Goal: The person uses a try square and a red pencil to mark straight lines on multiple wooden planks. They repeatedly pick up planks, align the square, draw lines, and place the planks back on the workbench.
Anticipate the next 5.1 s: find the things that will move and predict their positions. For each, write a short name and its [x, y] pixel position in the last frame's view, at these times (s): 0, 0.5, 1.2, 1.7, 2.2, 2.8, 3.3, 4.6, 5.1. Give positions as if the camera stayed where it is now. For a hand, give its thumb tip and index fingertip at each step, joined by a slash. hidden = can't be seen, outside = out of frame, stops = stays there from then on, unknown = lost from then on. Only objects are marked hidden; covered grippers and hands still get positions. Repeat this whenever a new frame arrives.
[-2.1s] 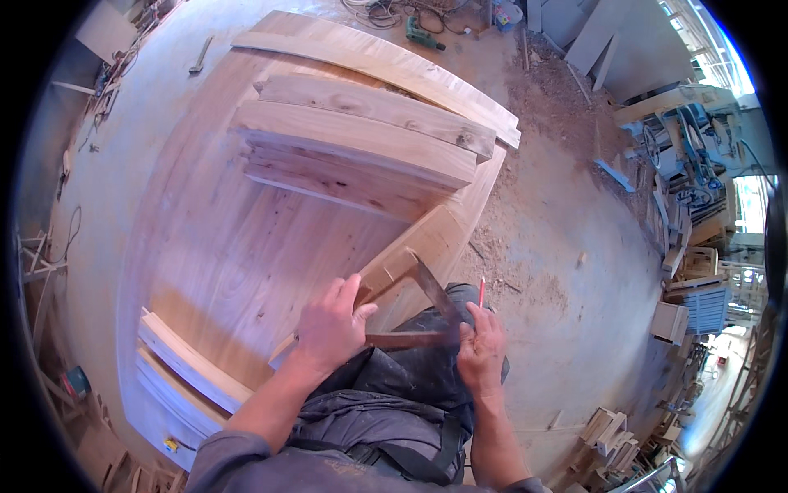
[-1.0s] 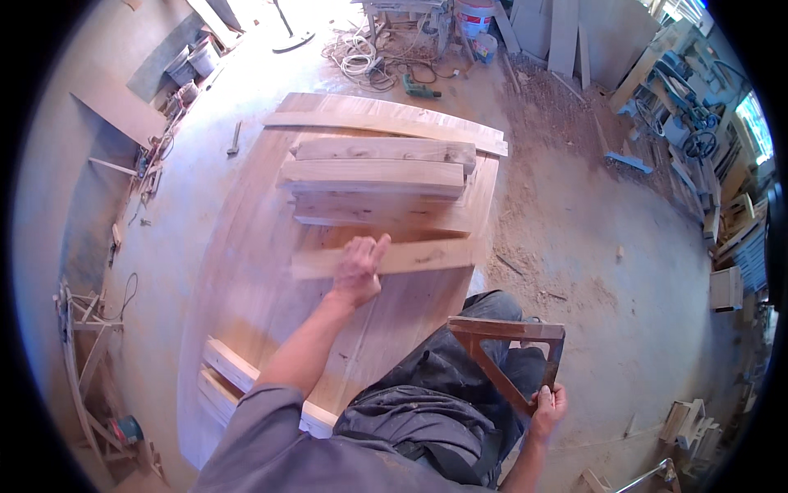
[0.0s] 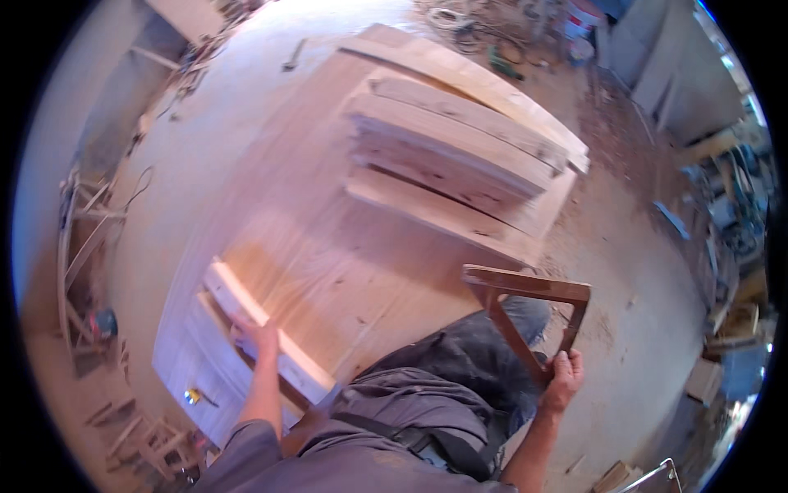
triangular try square: [536, 311] [538, 335] [540, 343] [542, 333] [545, 347] [546, 340] [547, 342] [554, 321] [548, 324]
tenoned wooden plank with a knot: [441, 216] [441, 216] [441, 216] [441, 216] [447, 211] [444, 220] [434, 233] [437, 207] [437, 207]
pale tenoned plank with dark flecks: [268, 330] [289, 260] [351, 267] [365, 263] [365, 263] [365, 263] [365, 263] [352, 268] [386, 235]
left hand: [273, 319]/[232, 312] [277, 243]/[268, 241] [323, 249]/[322, 248] [407, 234]/[402, 208] [444, 218]/[454, 200] [438, 228]/[451, 203] [406, 237]/[401, 206] [361, 282]/[375, 261] [396, 248]/[385, 223]
right hand: [563, 353]/[560, 355] [555, 375]/[552, 375] [553, 383]/[551, 382] [554, 375]/[551, 374] [551, 389]/[545, 390] [552, 383]/[549, 383] [553, 385]/[550, 383] [568, 368]/[563, 368] [560, 374]/[556, 373]

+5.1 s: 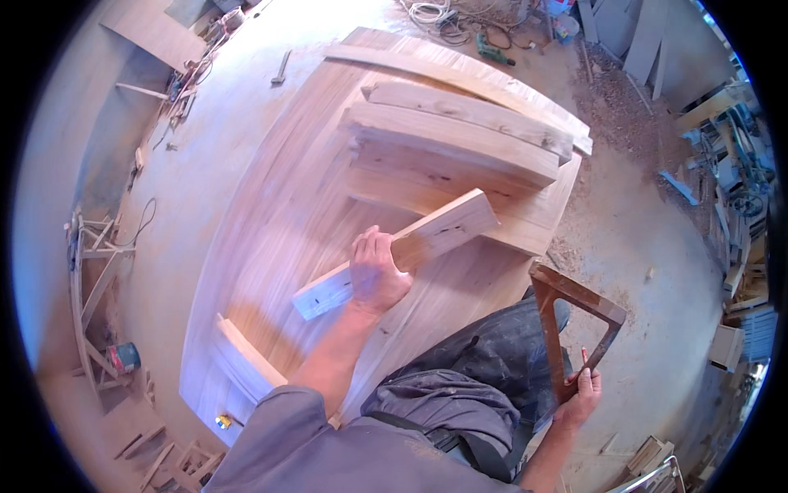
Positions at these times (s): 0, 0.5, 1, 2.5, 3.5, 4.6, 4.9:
triangular try square: [570, 320] [557, 320] [535, 304] [454, 267] [428, 263] stops
red pencil: [585, 359] [576, 349] hidden [532, 304] [517, 285] [511, 268] [514, 267]
pale tenoned plank with dark flecks: [396, 254] [414, 268] [421, 258] [413, 253] stops
left hand: [408, 264]/[394, 241] [409, 292]/[395, 254] [362, 235]/[349, 212] [390, 264]/[377, 236] [393, 266]/[389, 250] stops
right hand: [586, 369]/[582, 369] [577, 363]/[574, 361] [567, 343]/[562, 342] [517, 317]/[525, 301] [512, 298]/[513, 282] [512, 289]/[509, 273] [517, 287]/[513, 271]

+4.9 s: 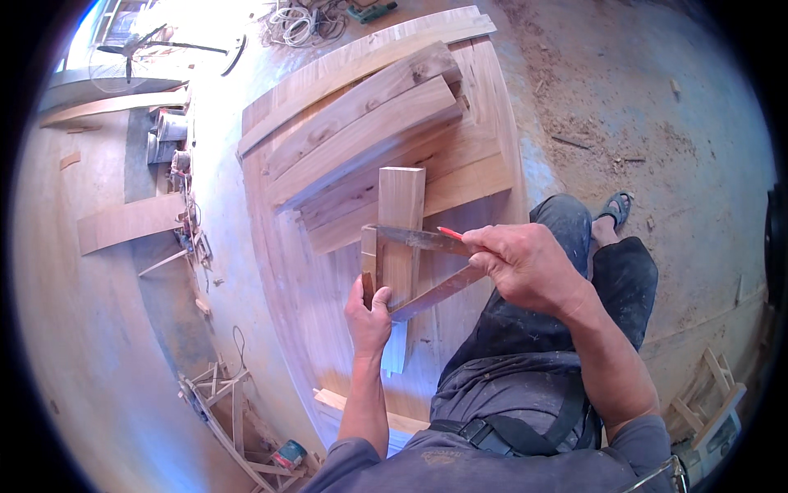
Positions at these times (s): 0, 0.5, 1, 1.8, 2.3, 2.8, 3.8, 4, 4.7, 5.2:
triangular try square: [416, 263] [415, 261] [416, 267] [417, 243] [421, 244] [419, 247] [500, 256] [568, 227] [629, 223] [624, 196]
red pencil: [461, 238] [409, 223] [470, 223] [489, 218] [484, 205] [410, 200] [586, 221] [643, 247] hidden hidden
pale tenoned plank with dark flecks: [398, 264] [397, 264] [398, 265] [397, 261] [398, 260] [401, 258] [398, 261] [401, 253] [364, 191] [364, 170]
left hand: [384, 288]/[378, 282] [384, 289]/[375, 277] [385, 292]/[374, 280] [385, 270]/[374, 257] [386, 272]/[373, 259] [388, 271]/[374, 259] [414, 297]/[377, 282] [423, 296]/[380, 271] [402, 187]/[394, 162] [389, 207]/[364, 188]
right hand: [476, 258]/[466, 241] [413, 231]/[402, 220] [474, 236]/[468, 225] [490, 230]/[482, 212] [489, 222]/[478, 202] [422, 210]/[411, 199] [582, 262]/[578, 253] [634, 273]/[629, 267] [665, 293]/[660, 285] [667, 270]/[661, 263]

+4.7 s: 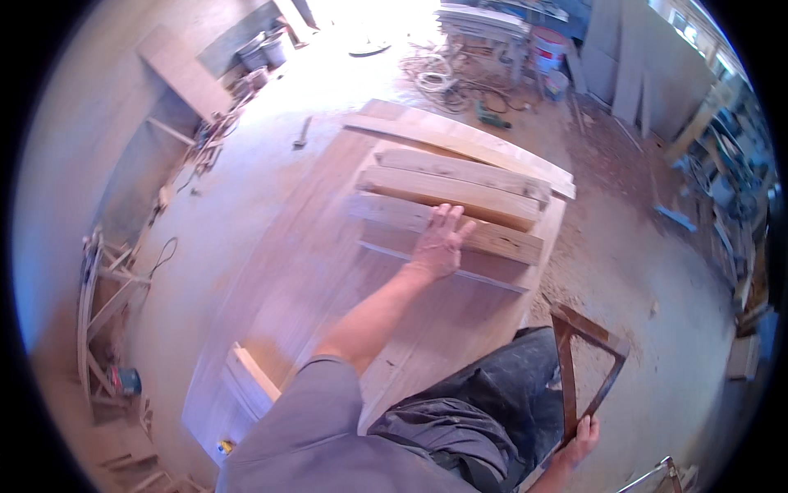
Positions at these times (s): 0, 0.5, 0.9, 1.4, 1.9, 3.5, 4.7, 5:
triangular try square: [582, 361] [590, 339] [578, 298] [561, 296] [585, 316] [577, 313] [590, 324] [580, 324]
pale tenoned plank with dark flecks: [446, 228] [477, 213] stops
cracked wooden plank: [249, 392] [249, 392] [263, 404] [280, 408] [366, 318] [369, 256] [398, 237] [404, 245]
plain tenoned wooden plank: [262, 380] [262, 380] [286, 399] [295, 397] [388, 336] [403, 269] stops
left hand: [462, 246]/[471, 228] [437, 253]/[434, 228] [292, 372]/[256, 366] [290, 382]/[259, 382] [385, 361]/[368, 320] [370, 277]/[359, 273] [379, 249]/[390, 241] [368, 258]/[382, 253]
right hand: [588, 418]/[585, 412] [599, 397]/[596, 391] [598, 357]/[593, 353] [579, 352]/[577, 348] [581, 374]/[580, 371] [577, 374]/[575, 365] [581, 382]/[577, 375] [577, 382]/[574, 375]

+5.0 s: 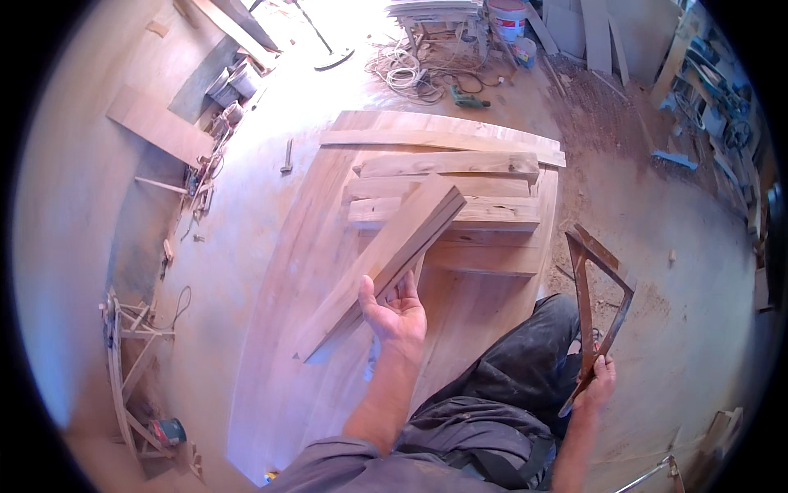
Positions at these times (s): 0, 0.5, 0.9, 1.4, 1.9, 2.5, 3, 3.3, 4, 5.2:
triangular try square: [595, 296] [590, 292] [584, 291] [539, 270] [421, 291] [418, 281] [415, 281] [414, 277] [408, 278] [414, 267]
red pencil: hidden hidden hidden hidden [466, 259] [528, 273] [508, 276] [497, 274] [429, 243] [490, 253]
cracked wooden plank: [382, 265] [388, 267] [396, 274] [383, 288] [378, 290] [380, 290] [382, 290] stops
left hand: [361, 276]/[376, 267] [385, 282]/[413, 273] [408, 310]/[376, 270] [365, 302]/[351, 283] [358, 304]/[335, 290] [375, 303]/[349, 292] [375, 304]/[352, 299] [376, 305]/[355, 299] [378, 306]/[363, 301] [376, 298]/[361, 295]
right hand: [602, 356]/[598, 349] [597, 355]/[593, 348] [595, 352]/[591, 349] [575, 327]/[573, 317] [460, 300]/[456, 283] [503, 293]/[514, 266] [499, 296]/[495, 281] [490, 287]/[490, 267] [431, 250]/[422, 240] [490, 262]/[485, 252]

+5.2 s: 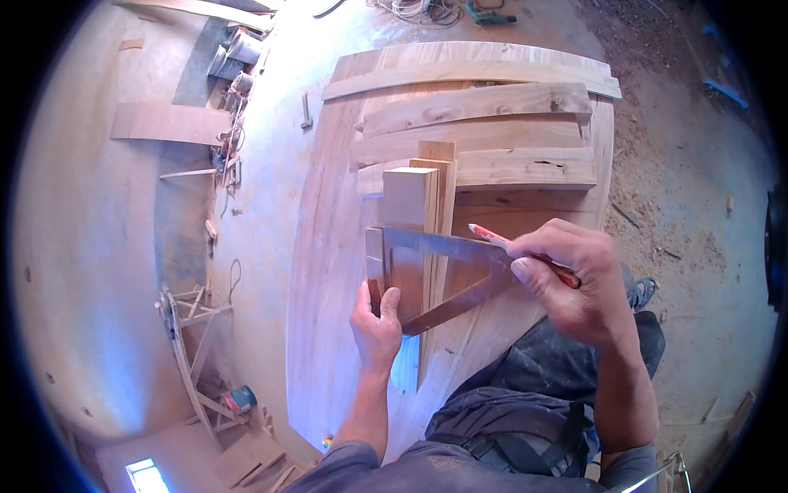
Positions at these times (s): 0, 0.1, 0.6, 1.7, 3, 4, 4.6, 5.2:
triangular try square: [426, 269] [425, 263] [425, 259] [429, 256] [522, 342] stops
red pencil: [523, 255] [519, 253] [512, 243] [489, 221] [562, 291] [458, 348] [504, 316] hidden
cracked wooden plank: [408, 269] [407, 267] [406, 265] [411, 267] [413, 291] [394, 373] [404, 348] [450, 282]
left hand: [397, 287]/[382, 281] [396, 282]/[380, 276] [398, 278]/[378, 268] [397, 278]/[382, 268] [401, 350]/[374, 267] [396, 424]/[353, 310] [408, 379]/[414, 256] [442, 301]/[465, 301]
right hand: [522, 268]/[517, 253] [520, 266]/[513, 247] [512, 264]/[505, 233] [500, 241]/[503, 236] [537, 357]/[552, 302] [419, 407]/[441, 313] [447, 377]/[499, 287] [574, 294]/[580, 260]

